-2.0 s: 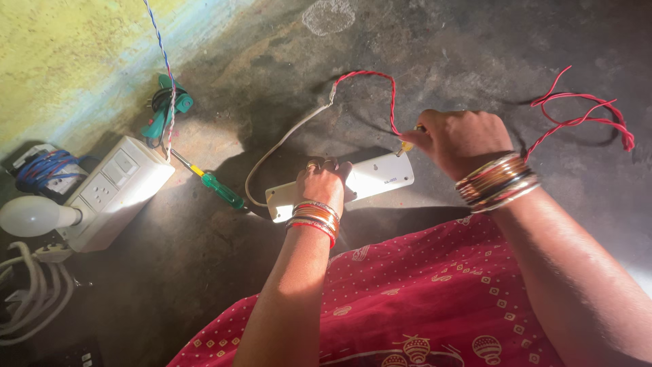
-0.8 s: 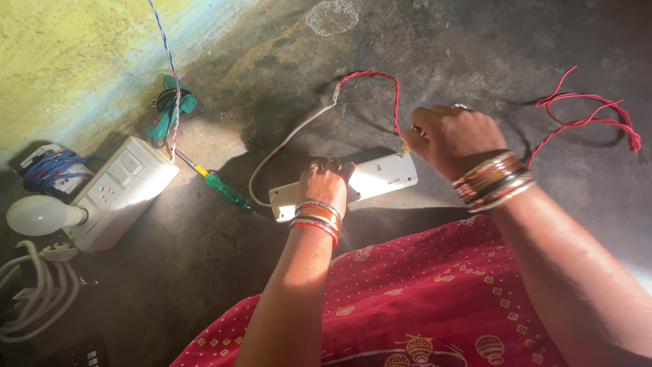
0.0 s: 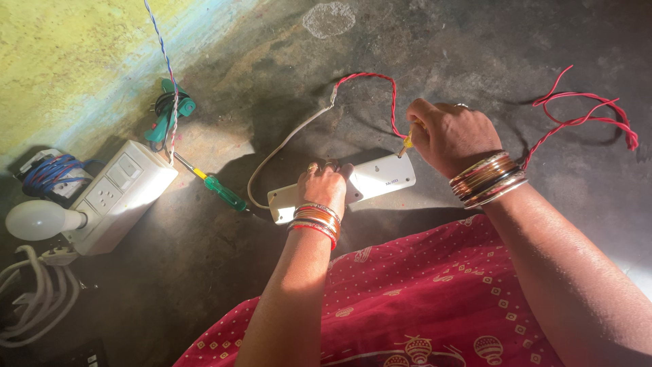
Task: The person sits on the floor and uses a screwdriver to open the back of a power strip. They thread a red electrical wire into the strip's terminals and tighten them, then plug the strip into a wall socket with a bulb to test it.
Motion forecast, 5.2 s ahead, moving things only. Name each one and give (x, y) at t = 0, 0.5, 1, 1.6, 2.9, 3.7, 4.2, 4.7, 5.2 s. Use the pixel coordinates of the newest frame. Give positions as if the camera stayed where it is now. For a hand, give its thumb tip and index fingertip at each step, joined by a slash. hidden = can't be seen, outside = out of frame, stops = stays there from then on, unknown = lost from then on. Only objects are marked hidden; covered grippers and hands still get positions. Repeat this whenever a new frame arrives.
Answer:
small yellow screwdriver: (409, 143) (404, 149) (408, 150) (414, 148) (403, 156) (405, 153) (404, 155) (402, 149) (431, 161)
left hand: (339, 195)/(349, 165) (342, 190)/(348, 169) (349, 198)/(349, 169) (344, 196)/(349, 168) (342, 179)/(349, 167) (340, 182)/(348, 168) (339, 189)/(346, 172) (342, 177)/(349, 165) (340, 180)/(346, 161)
right hand: (413, 119)/(418, 115) (407, 131)/(420, 133) (406, 145)/(425, 140) (419, 150)/(422, 139) (406, 148)/(435, 149) (408, 140)/(426, 144) (421, 151)/(405, 145) (404, 147)/(419, 137) (439, 165)/(438, 153)

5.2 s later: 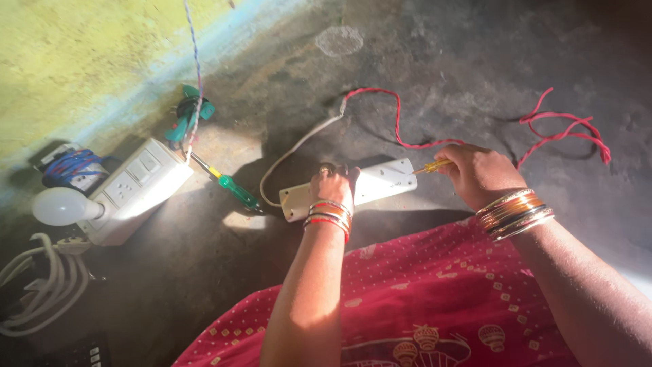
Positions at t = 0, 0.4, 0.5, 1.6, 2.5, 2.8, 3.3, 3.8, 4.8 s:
small yellow screwdriver: (434, 166) (431, 176) (428, 176) (423, 174) (425, 178) (423, 174) (417, 179) (422, 171) (423, 168)
right hand: (442, 169)/(441, 159) (436, 180)/(437, 170) (433, 179)/(437, 167) (423, 164)/(428, 153) (432, 173)/(442, 166) (423, 166)/(423, 149) (415, 167)/(431, 161) (421, 177)/(433, 165) (427, 165)/(419, 156)

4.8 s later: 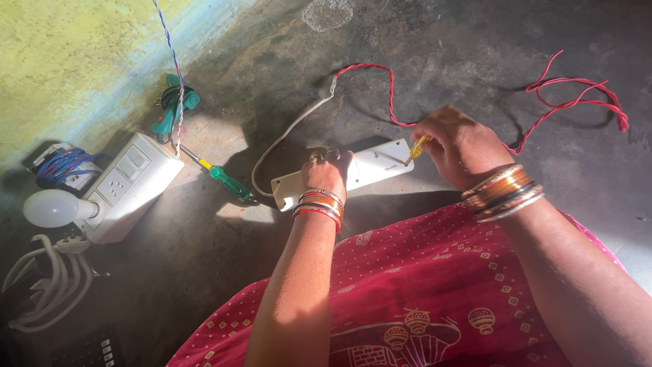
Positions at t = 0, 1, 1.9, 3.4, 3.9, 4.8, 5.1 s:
small yellow screwdriver: (418, 148) (421, 154) (382, 164) (368, 177) (364, 179) (367, 173) (361, 178)
left hand: (339, 181)/(346, 157) (339, 176)/(346, 157) (339, 179)/(346, 153) (351, 176)/(349, 162) (350, 173)/(349, 163) (351, 175)/(352, 158) (349, 182)/(348, 166)
right hand: (422, 144)/(414, 134) (426, 146)/(431, 134) (398, 162)/(395, 144) (381, 177)/(374, 164) (367, 184)/(361, 173) (373, 171)/(370, 161) (365, 171)/(357, 163)

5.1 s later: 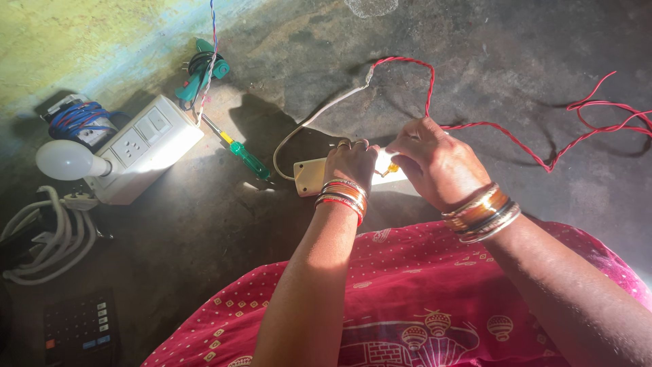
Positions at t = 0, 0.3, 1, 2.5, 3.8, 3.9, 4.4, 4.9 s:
right hand: (398, 161)/(391, 151) (405, 159)/(405, 151) (393, 165)/(410, 151) (417, 165)/(407, 151) (408, 169)/(399, 157) (391, 174)/(404, 162) (408, 169)/(405, 153) (393, 172)/(414, 147)

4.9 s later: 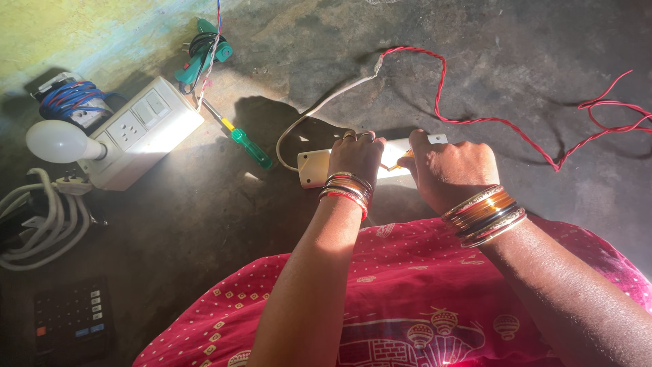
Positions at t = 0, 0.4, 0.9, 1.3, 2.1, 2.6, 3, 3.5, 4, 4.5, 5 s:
small yellow screwdriver: (405, 158) (406, 160) (406, 165) (406, 163) (404, 162) (382, 138) (370, 136) (367, 138) (366, 138) (363, 134) (369, 126)
left hand: (377, 157)/(380, 141) (380, 153)/(381, 141) (377, 159)/(378, 146) (381, 155)/(383, 142) (347, 191)/(346, 184) (349, 195)/(343, 158) (354, 201)/(342, 157) (353, 192)/(345, 157) (354, 182)/(348, 154) (353, 190)/(347, 157) (351, 185)/(347, 153)
right hand: (400, 163)/(423, 138) (392, 163)/(429, 160) (425, 164)/(405, 154) (407, 162)/(428, 158) (406, 161)/(417, 147) (388, 141)/(391, 125) (377, 140)/(378, 123) (366, 138)/(385, 127) (363, 132)/(380, 123) (366, 135)/(370, 121) (379, 118)/(383, 104)

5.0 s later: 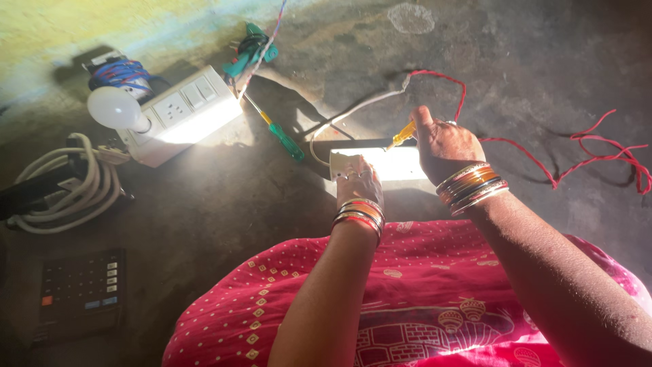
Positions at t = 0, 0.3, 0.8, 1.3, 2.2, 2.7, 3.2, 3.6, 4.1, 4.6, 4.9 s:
right hand: (415, 127)/(419, 116) (400, 130)/(423, 137) (408, 134)/(428, 134) (418, 134)/(423, 133) (398, 133)/(418, 127) (408, 133)/(408, 123) (407, 130)/(416, 118) (410, 126)/(419, 123) (424, 132)/(416, 122) (400, 124)/(418, 129) (414, 140)/(397, 135)

